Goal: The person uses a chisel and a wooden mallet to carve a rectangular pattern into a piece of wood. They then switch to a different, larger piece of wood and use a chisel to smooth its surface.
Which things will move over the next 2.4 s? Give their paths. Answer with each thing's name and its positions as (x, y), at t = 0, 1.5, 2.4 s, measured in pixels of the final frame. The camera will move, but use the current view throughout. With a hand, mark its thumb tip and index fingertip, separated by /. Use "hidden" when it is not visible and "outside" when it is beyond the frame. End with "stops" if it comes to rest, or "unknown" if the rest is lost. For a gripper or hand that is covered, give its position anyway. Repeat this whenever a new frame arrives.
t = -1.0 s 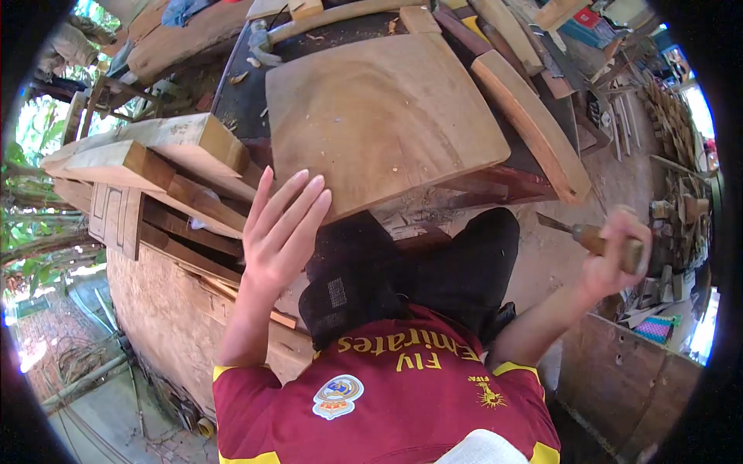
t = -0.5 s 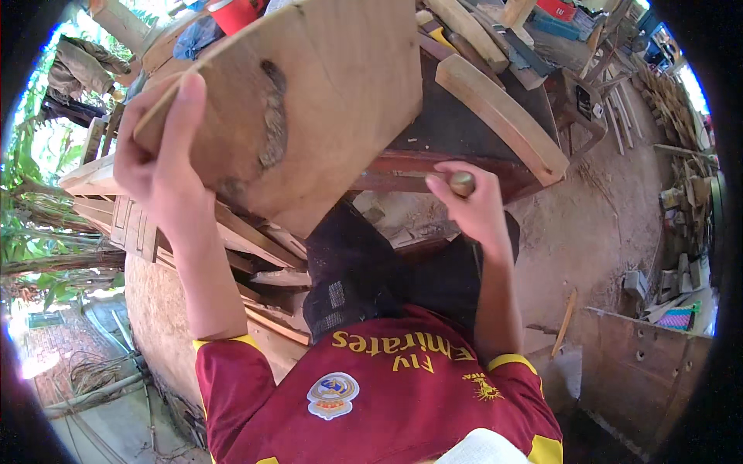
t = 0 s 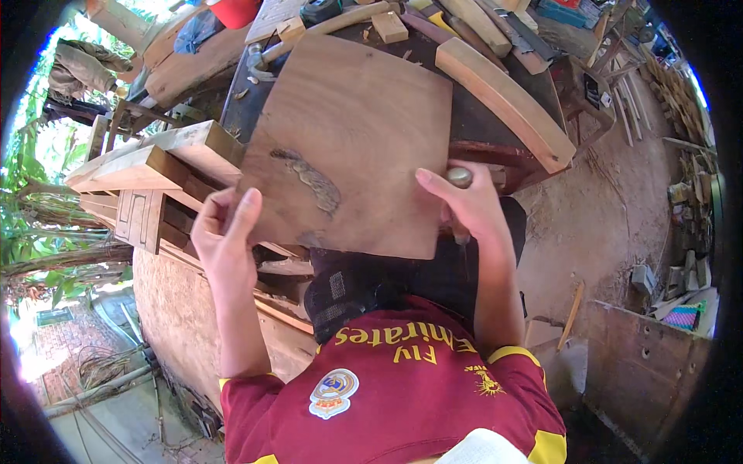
square wooden board with a knot: (348, 148) (380, 144) (344, 121)
wooden-handled chisel: (460, 191) (535, 238) (524, 212)
left hand: (251, 192)/(243, 192) (394, 196)/(410, 190) (357, 169)/(376, 169)
right hand: (421, 171)/(426, 181) (559, 192)/(547, 199) (627, 303)/(608, 285)

